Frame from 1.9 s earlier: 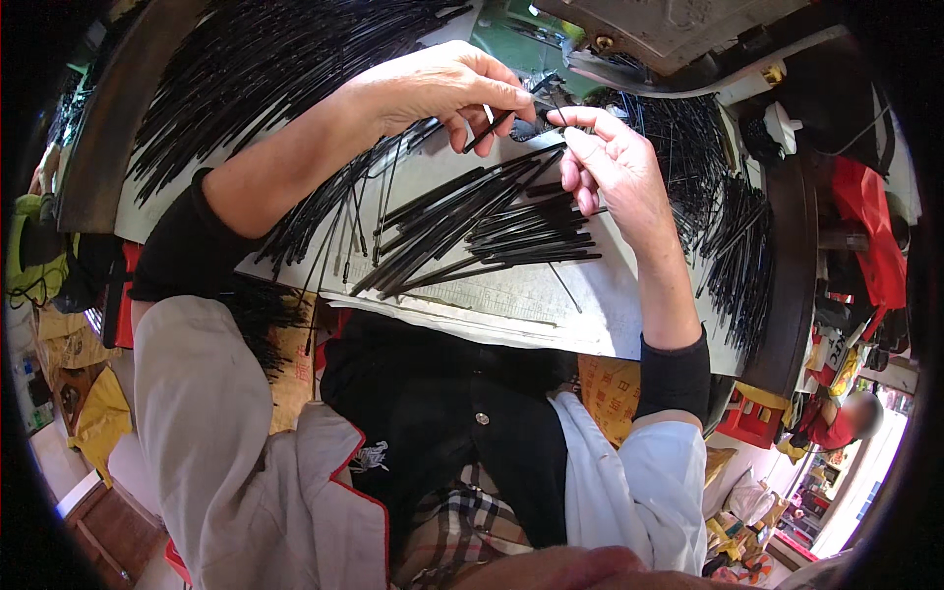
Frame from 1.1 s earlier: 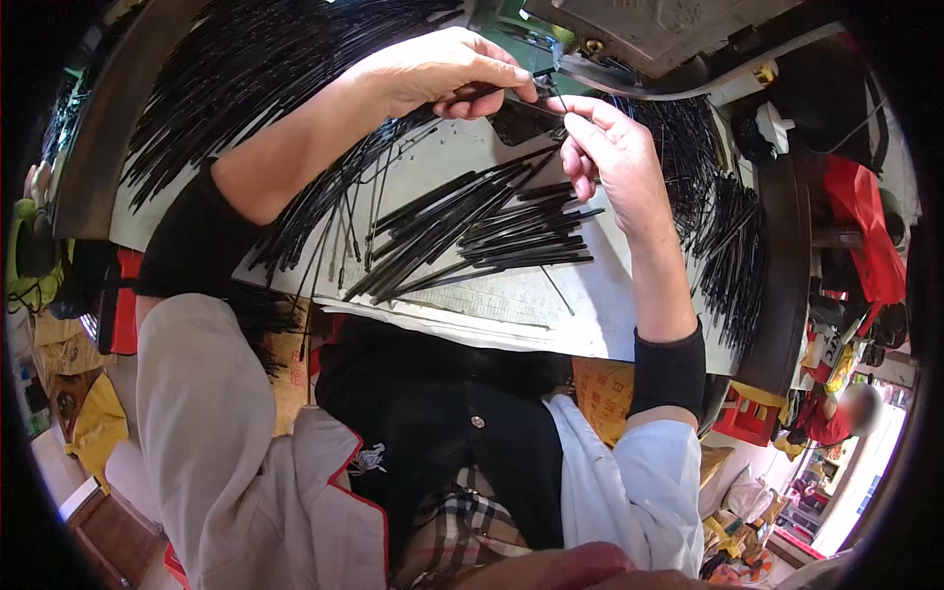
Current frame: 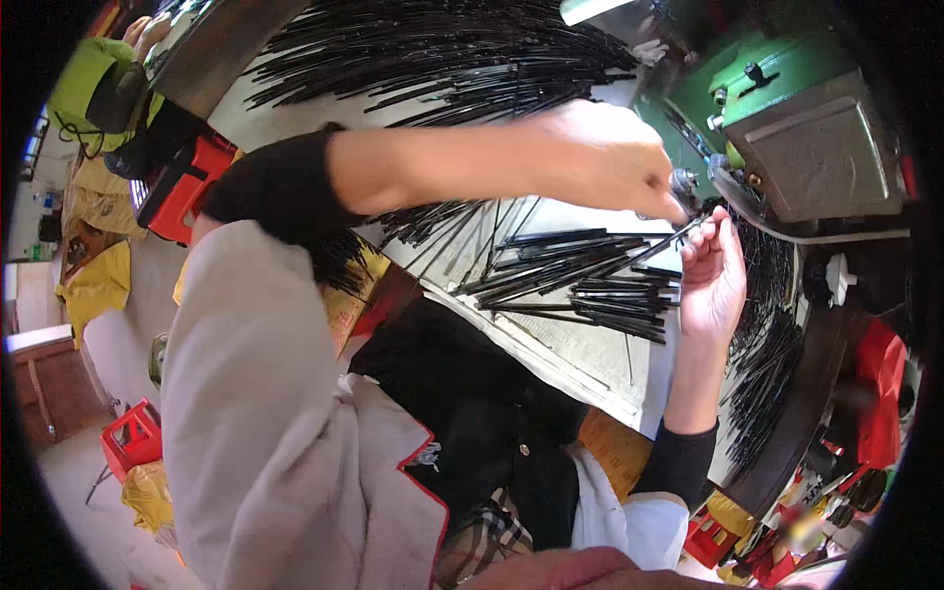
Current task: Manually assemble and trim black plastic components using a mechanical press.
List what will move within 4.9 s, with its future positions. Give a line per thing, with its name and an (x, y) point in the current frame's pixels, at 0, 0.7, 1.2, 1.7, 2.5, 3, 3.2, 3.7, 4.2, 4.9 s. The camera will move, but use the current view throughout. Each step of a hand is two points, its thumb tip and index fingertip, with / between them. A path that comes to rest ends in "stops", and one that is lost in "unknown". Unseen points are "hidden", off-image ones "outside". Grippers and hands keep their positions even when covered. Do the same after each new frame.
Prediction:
black hinged rib assembly: (671, 237) (670, 244) (676, 241) (670, 241) (670, 240) (670, 240) (670, 241) (678, 235) (676, 237) (665, 279)
thin black rib with joint: hidden (473, 174) (463, 165) (479, 185) (523, 152) hidden hidden hidden hidden hidden
long black rib with connector: hidden hidden hidden hidden hidden hidden hidden (485, 150) (493, 149) (605, 157)
left hand: (661, 204)/(634, 190) (549, 105)/(517, 96) (506, 81)/(466, 73) (429, 146)/(414, 136) (557, 94)/(551, 93) (577, 128)/(580, 115) (540, 99)/(537, 96) (545, 113)/(541, 104) (550, 112)/(540, 100) (663, 150)/(665, 137)

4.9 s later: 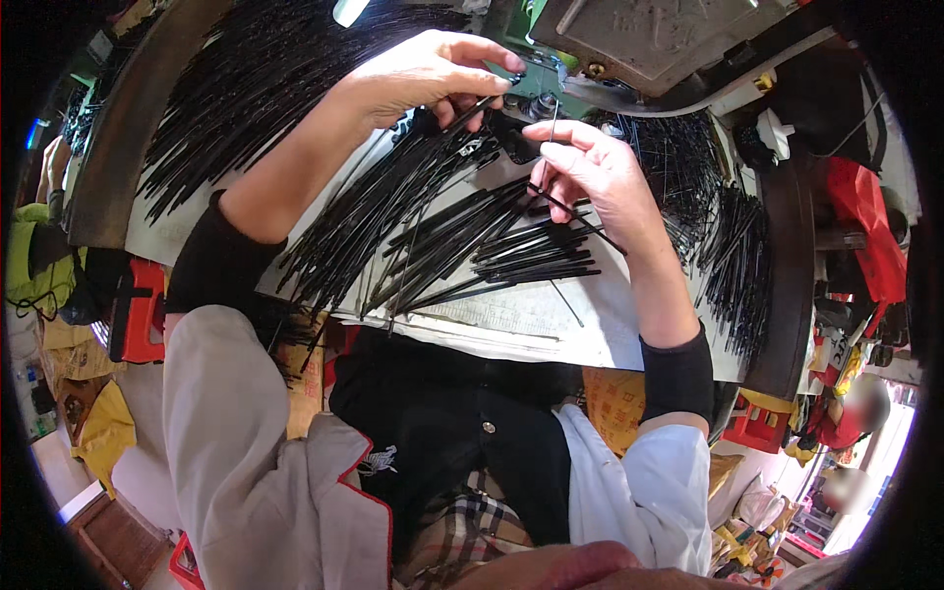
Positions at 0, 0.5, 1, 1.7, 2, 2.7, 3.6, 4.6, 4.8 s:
black hinged rib assembly: (569, 211) (568, 210) (572, 209) (514, 166) (529, 156) (558, 100) (557, 92) (540, 133) (571, 186)
long black rib with connector: (460, 121) (485, 137) (488, 138) (480, 129) (484, 163) (493, 100) (503, 94) hidden hidden
left hand: (510, 88)/(515, 74) (536, 105)/(543, 85) (542, 107)/(550, 88) (540, 101)/(527, 115) (534, 134)/(518, 139) (525, 93)/(513, 107) (535, 84)/(526, 103) (515, 88)/(492, 106) (460, 88)/(433, 101)
right hand: (551, 146)/(530, 139) (548, 147)/(529, 138) (551, 146)/(532, 137) (527, 175)/(502, 176) (542, 159)/(532, 158) (620, 114)/(595, 112) (625, 115)/(604, 107) (569, 160)/(560, 143) (563, 176)/(548, 166)

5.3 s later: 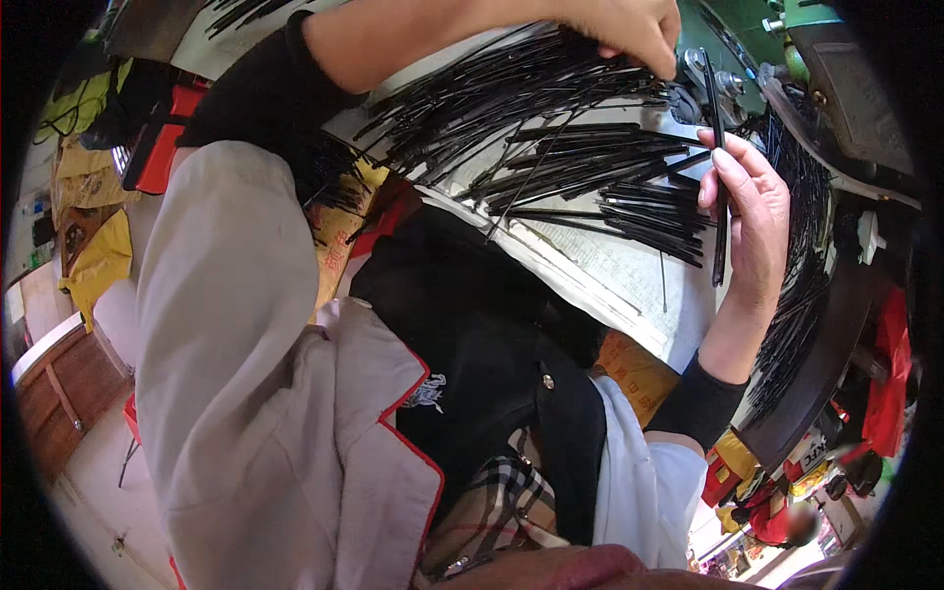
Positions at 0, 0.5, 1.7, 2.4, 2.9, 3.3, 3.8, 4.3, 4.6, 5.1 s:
black hinged rib assembly: (720, 165) (700, 182) (688, 173) (688, 177) (691, 185) (691, 180) (689, 172) (698, 180) (740, 229) hidden
thin black wire rib: hidden (649, 13) (634, 87) (636, 90) (637, 117) (636, 117) (639, 111) (651, 117) hidden hidden
left hand: (664, 61)/(648, 54) (719, 14)/(705, 18) (736, 80)/(737, 77) (741, 82)/(716, 86) (736, 91)/(718, 102) (736, 87)/(716, 101) (737, 86)/(716, 100) (752, 94)/(715, 107) (726, 120)/(698, 123) (685, 124)/(676, 114)
right hand: (720, 153)/(699, 135) (710, 148)/(696, 123) (712, 143)/(703, 122) (724, 133)/(709, 124) (729, 125)/(715, 114) (729, 120)/(715, 108) (728, 113)/(713, 105) (733, 114)/(713, 108) (766, 169)/(742, 151) (842, 303)/(856, 299)

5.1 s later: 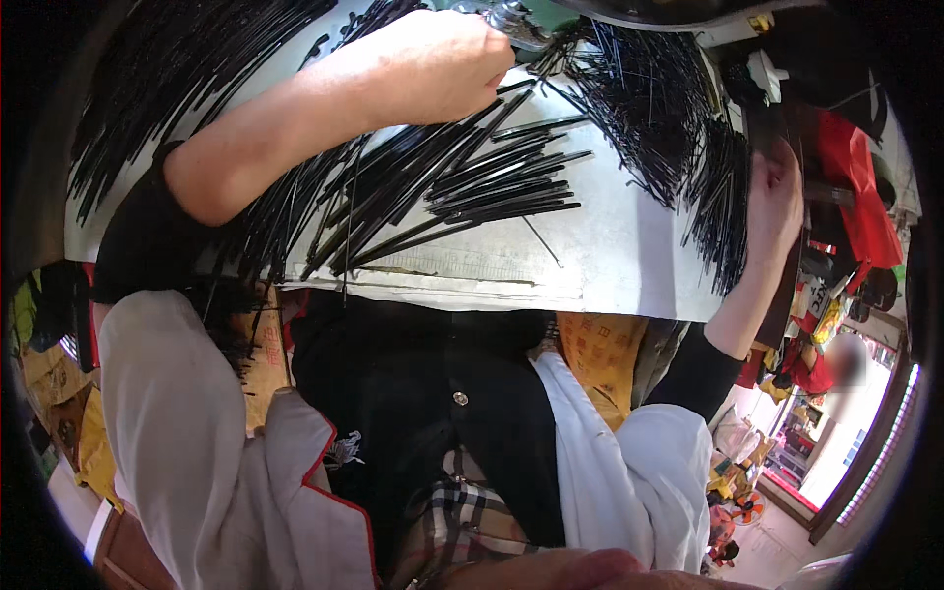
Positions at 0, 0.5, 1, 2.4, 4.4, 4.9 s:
black hinged rib assembly: hidden (512, 97) (521, 90) (492, 31) (550, 78) (548, 141)
long black rib with connector: hidden hidden hidden hidden (291, 102) (376, 27)
left hand: (489, 78)/(478, 73) (483, 93)/(471, 87) (500, 91)/(499, 82) (488, 19)/(481, 32) (309, 21)/(304, 20) (429, 6)/outside
right hand: (762, 154)/(776, 141) (600, 97)/(597, 84) (596, 93)/(594, 83) (541, 71)/(524, 55) (609, 38)/(585, 26) (509, 57)/(487, 54)

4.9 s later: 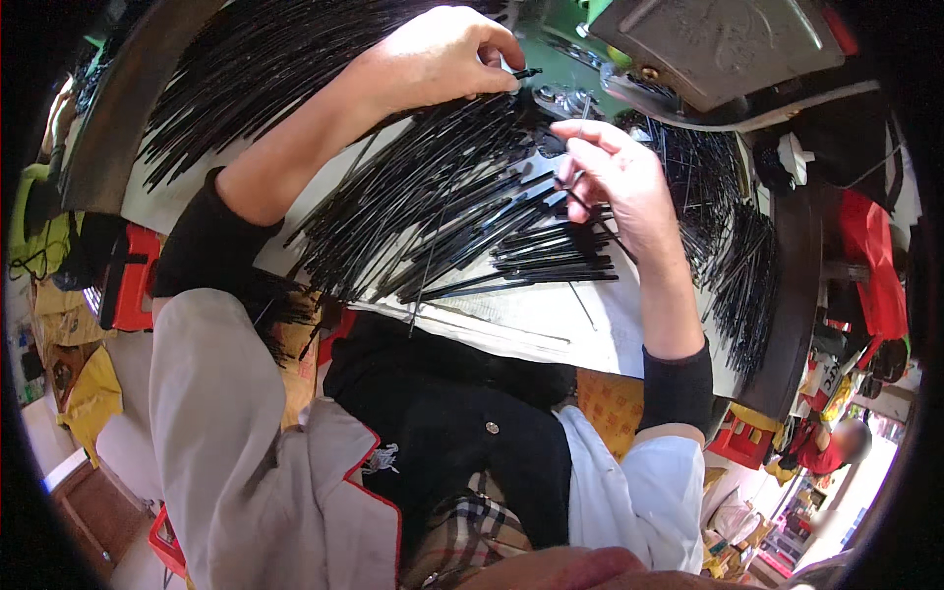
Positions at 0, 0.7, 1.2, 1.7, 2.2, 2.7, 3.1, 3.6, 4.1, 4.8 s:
black hinged rib assembly: (597, 218) (587, 213) (595, 212) (595, 214) (542, 165) (580, 134) (599, 121) (594, 92) (588, 92) (586, 152)
long black rib with connector: (465, 91) (498, 116) (507, 113) (507, 117) (496, 117) (500, 139) (526, 117) (537, 82) (535, 83) hidden
left hand: (513, 82)/(508, 63) (562, 104)/(556, 95) (571, 100)/(563, 89) (572, 104)/(561, 96) (579, 104)/(564, 114) (567, 138)/(539, 145) (570, 116)/(541, 123) (565, 78)/(544, 90) (556, 79)/(537, 88) (567, 125)/(541, 132)
right hand: (575, 141)/(556, 134) (567, 141)/(551, 131) (582, 138)/(562, 128) (579, 142)/(561, 133) (557, 168)/(532, 163) (609, 138)/(589, 127) (634, 123)/(613, 118) (656, 120)/(635, 109) (649, 114)/(632, 113) (596, 148)/(599, 124)

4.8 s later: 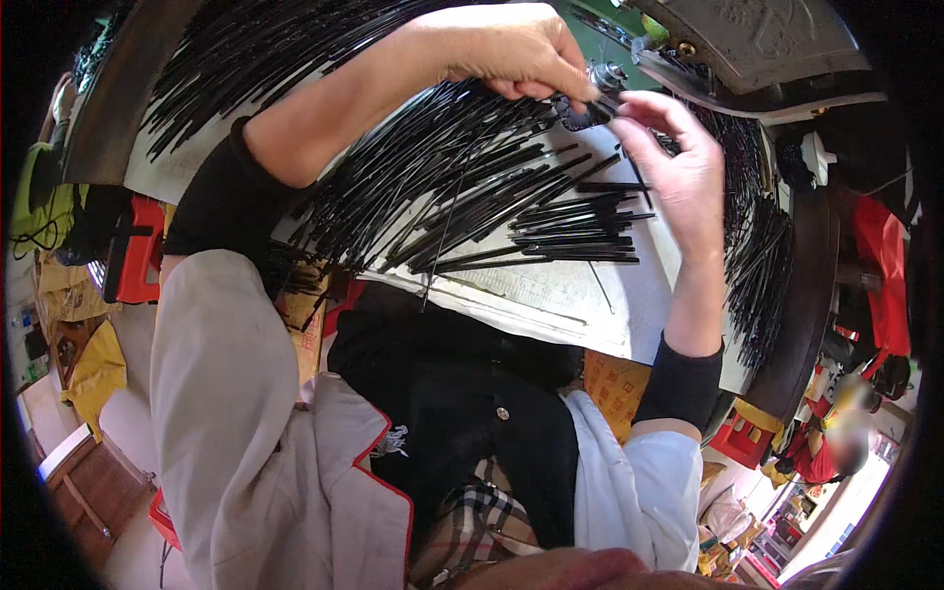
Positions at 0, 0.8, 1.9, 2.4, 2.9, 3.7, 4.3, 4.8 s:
black hinged rib assembly: (617, 130) (611, 177) (602, 187) (599, 187) (602, 185) (610, 181) (607, 187) (603, 192)
thin black wire rib: hidden (482, 89) (515, 90) (517, 95) (523, 102) (533, 96) (535, 106) (537, 140)
left hand: (600, 99)/(570, 105) (549, 75)/(535, 73) (593, 62)/(603, 59) (594, 73)/(600, 67) (605, 76)/(610, 68) (621, 72)/(621, 60) (618, 73)/(592, 79) (627, 81)/(607, 95)
right hand: (627, 127)/(631, 103) (603, 140)/(589, 130) (596, 154)/(583, 133) (595, 154)/(582, 133) (600, 148)/(586, 129) (617, 138)/(598, 117) (615, 135)/(601, 124) (617, 120)/(610, 110)

